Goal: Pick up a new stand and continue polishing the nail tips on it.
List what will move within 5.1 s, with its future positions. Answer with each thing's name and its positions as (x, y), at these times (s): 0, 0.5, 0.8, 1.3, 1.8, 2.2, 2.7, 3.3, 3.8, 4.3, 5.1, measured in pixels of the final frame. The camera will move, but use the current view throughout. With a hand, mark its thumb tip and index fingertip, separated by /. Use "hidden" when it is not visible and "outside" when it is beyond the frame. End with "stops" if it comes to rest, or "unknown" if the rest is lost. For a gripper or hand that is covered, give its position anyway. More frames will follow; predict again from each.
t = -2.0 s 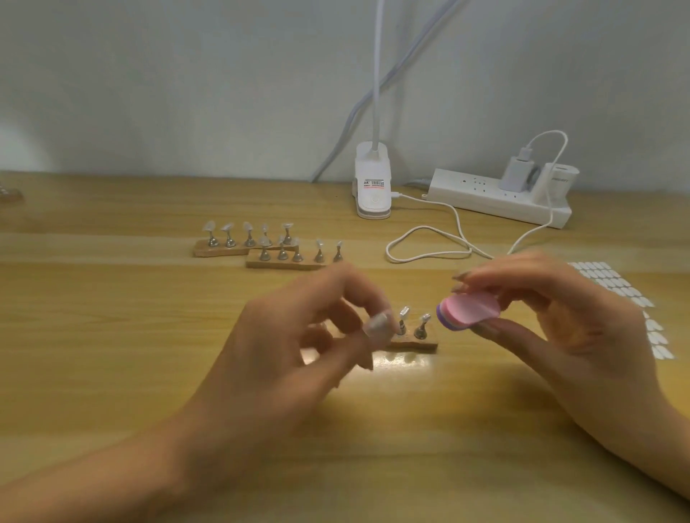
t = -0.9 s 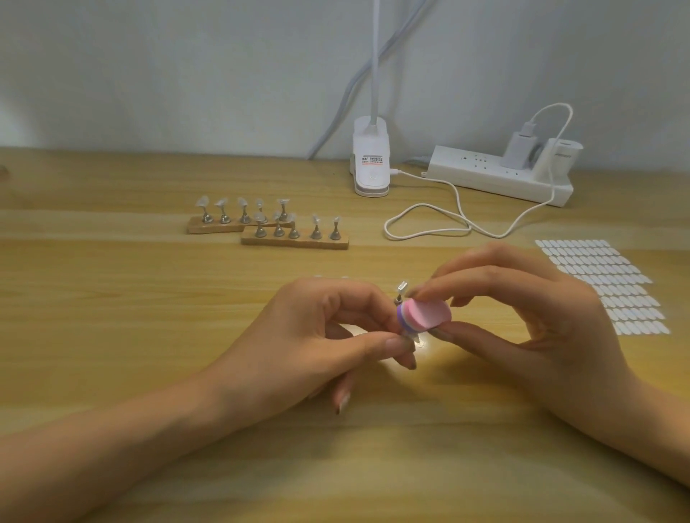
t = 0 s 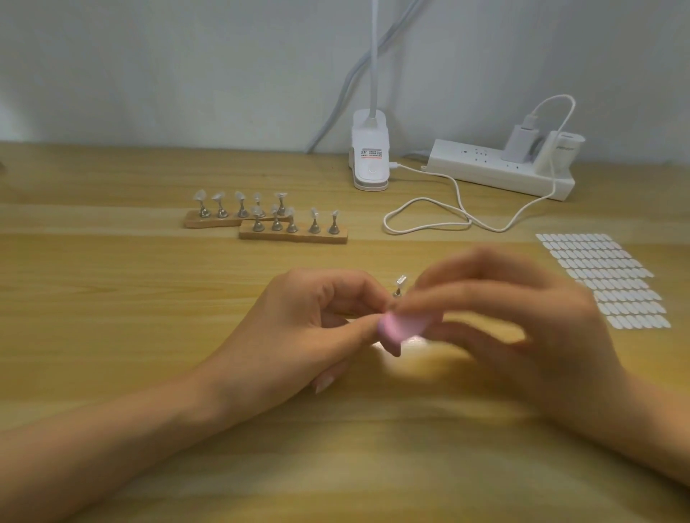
pink and purple nail buffer: (408, 326) (423, 289) (415, 310) (411, 334) (395, 351) (424, 299) (419, 307) (428, 288) (426, 303) (414, 328) (432, 280)
right hand: (420, 318)/(401, 301) (422, 304)/(413, 282) (420, 308)/(408, 286) (424, 319)/(409, 298) (415, 323)/(396, 305) (425, 304)/(415, 276) (426, 299)/(419, 274) (427, 302)/(422, 270) (426, 302)/(425, 272) (424, 306)/(422, 281) (435, 284)/(435, 261)

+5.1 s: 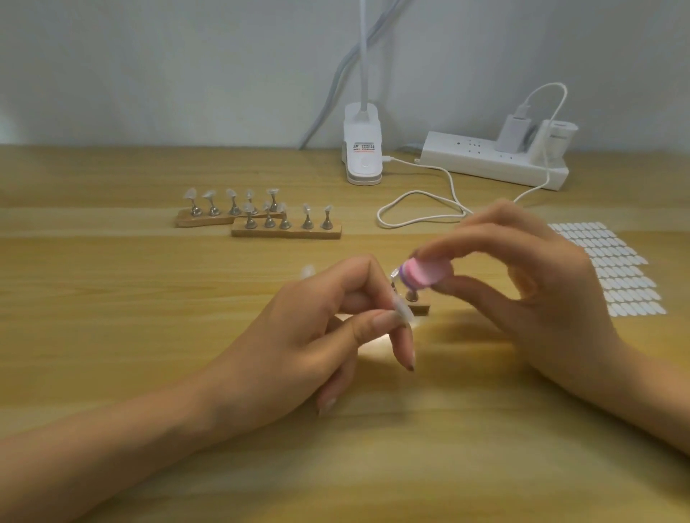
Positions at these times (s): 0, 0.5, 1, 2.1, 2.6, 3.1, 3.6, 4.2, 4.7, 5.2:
pink and purple nail buffer: (425, 272) (430, 273) (414, 313) (429, 277) (416, 310) (429, 290) (418, 310) (422, 299) (410, 335) (407, 334)
right hand: (427, 276)/(427, 253) (432, 284)/(426, 256) (426, 299)/(415, 274) (434, 284)/(425, 256) (428, 297)/(414, 274) (440, 287)/(429, 263) (433, 298)/(418, 277) (431, 301)/(417, 274) (428, 314)/(413, 291) (426, 312)/(407, 291)

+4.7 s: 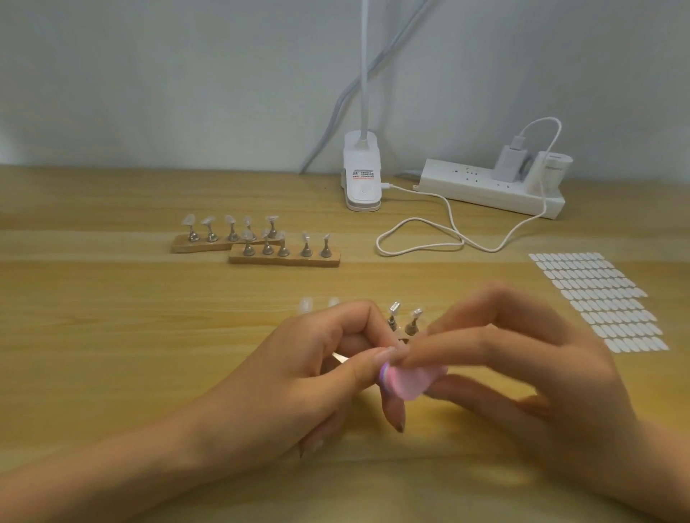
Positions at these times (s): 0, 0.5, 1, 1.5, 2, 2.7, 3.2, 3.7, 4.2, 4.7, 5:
pink and purple nail buffer: (411, 378) (408, 377) (420, 345) (426, 327) (413, 365) (391, 394) (396, 382) (420, 354) (417, 349) (426, 335) (419, 357)
left hand: (408, 347)/(395, 371) (397, 350)/(397, 373) (404, 348)/(395, 373) (397, 349)/(396, 374) (409, 352)/(397, 374) (394, 350)/(390, 371) (396, 345)/(395, 370) (406, 350)/(396, 374) (402, 345)/(393, 368) (405, 351)/(394, 371) (404, 352)/(394, 373)
right hand: (430, 355)/(414, 332) (428, 354)/(408, 332) (428, 347)/(413, 322) (430, 339)/(419, 312) (427, 348)/(411, 325) (414, 332)/(399, 333) (409, 371)/(400, 361) (432, 336)/(413, 319) (429, 343)/(410, 320) (431, 343)/(417, 313) (429, 350)/(415, 319)

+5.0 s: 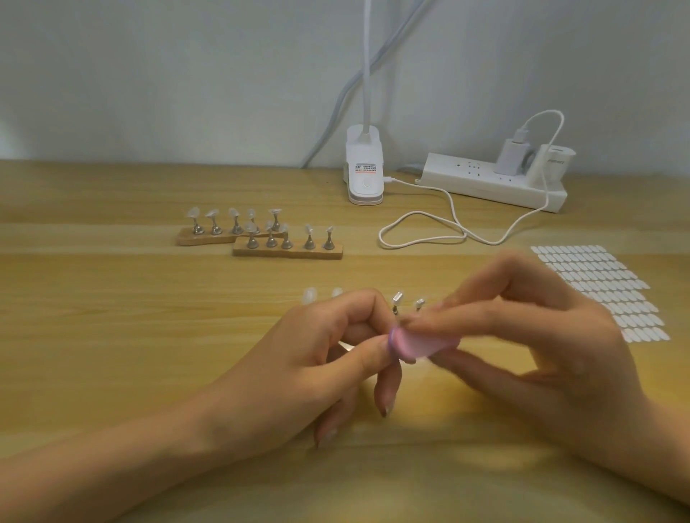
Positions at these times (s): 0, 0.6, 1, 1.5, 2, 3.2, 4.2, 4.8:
pink and purple nail buffer: (422, 343) (436, 313) (435, 320) (444, 306) (426, 328) (436, 295) (395, 368) (441, 295)
metal stand with nail tip: hidden (391, 306) (390, 302) (380, 312) hidden (410, 340) hidden (407, 323)
left hand: (407, 338)/(398, 359) (384, 301)/(390, 320) (386, 291)/(382, 309) (387, 321)/(395, 323) (403, 340)/(411, 350) (401, 348)/(412, 361) (408, 337)/(414, 354) (397, 328)/(412, 342)
right hand: (432, 336)/(418, 306) (450, 318)/(434, 285) (446, 325)/(430, 290) (454, 316)/(438, 279) (437, 330)/(421, 299) (436, 311)/(431, 276) (417, 338)/(402, 311) (444, 311)/(435, 273)

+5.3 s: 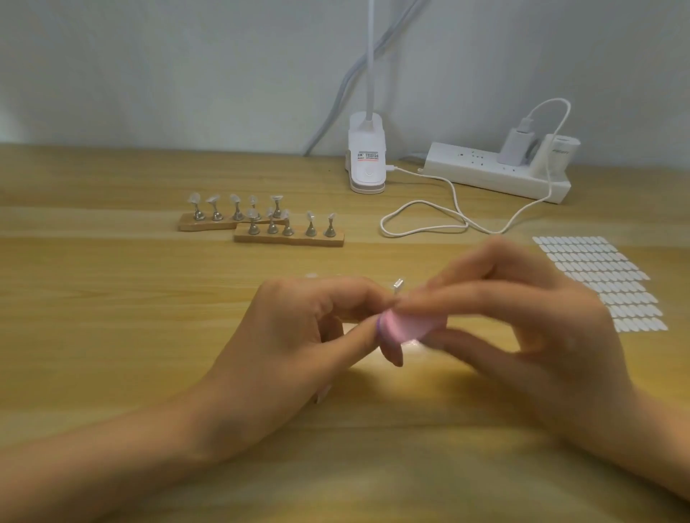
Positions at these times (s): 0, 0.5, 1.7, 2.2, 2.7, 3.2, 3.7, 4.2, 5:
pink and purple nail buffer: (411, 326) (431, 292) (435, 291) (418, 315) (411, 335) (421, 300) (424, 307) (411, 338) (434, 291)
left hand: (403, 320)/(408, 342) (402, 321)/(409, 337) (400, 315)/(410, 334) (410, 321)/(413, 336) (416, 327)/(408, 340) (405, 326)/(406, 344) (405, 329)/(411, 347) (408, 327)/(408, 347) (401, 320)/(415, 338)
right hand: (421, 317)/(411, 287) (428, 309)/(416, 274) (432, 309)/(424, 273) (428, 311)/(419, 275) (427, 314)/(418, 283) (427, 310)/(419, 272) (428, 311)/(417, 270) (426, 314)/(413, 280) (441, 293)/(431, 254)

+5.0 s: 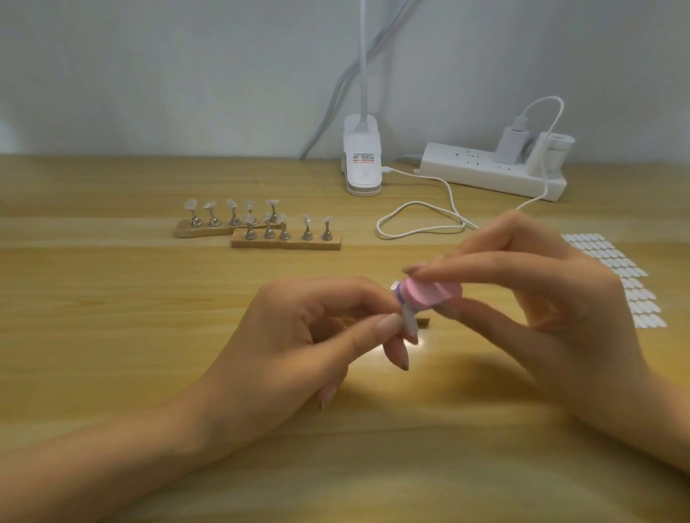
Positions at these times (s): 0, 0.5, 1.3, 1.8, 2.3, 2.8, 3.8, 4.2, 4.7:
pink and purple nail buffer: (429, 292) (447, 278) (445, 302) (447, 288) (444, 290) (441, 292) (459, 253) (473, 229) (410, 291)
metal stand with nail tip: (410, 321) (404, 309) (402, 312) (315, 182) (363, 285) (364, 292) (349, 287) hidden hidden
metal stand with nail tip: (395, 287) (395, 287) (395, 287) (395, 287) (395, 287) (395, 287) (383, 283) (358, 288) (380, 299)
left hand: (396, 322)/(411, 340) (394, 317)/(405, 334) (395, 324)/(405, 342) (324, 194)/(316, 195) (379, 281)/(375, 277) (369, 302)/(375, 248) (393, 288)/(419, 218) (385, 291)/(382, 198) (386, 303)/(370, 211)
right hand: (436, 294)/(424, 256) (446, 294)/(436, 247) (445, 308)/(431, 283) (455, 295)/(441, 260) (453, 296)/(435, 264) (450, 298)/(431, 266) (459, 262)/(448, 233) (503, 235)/(448, 209) (420, 299)/(406, 276)

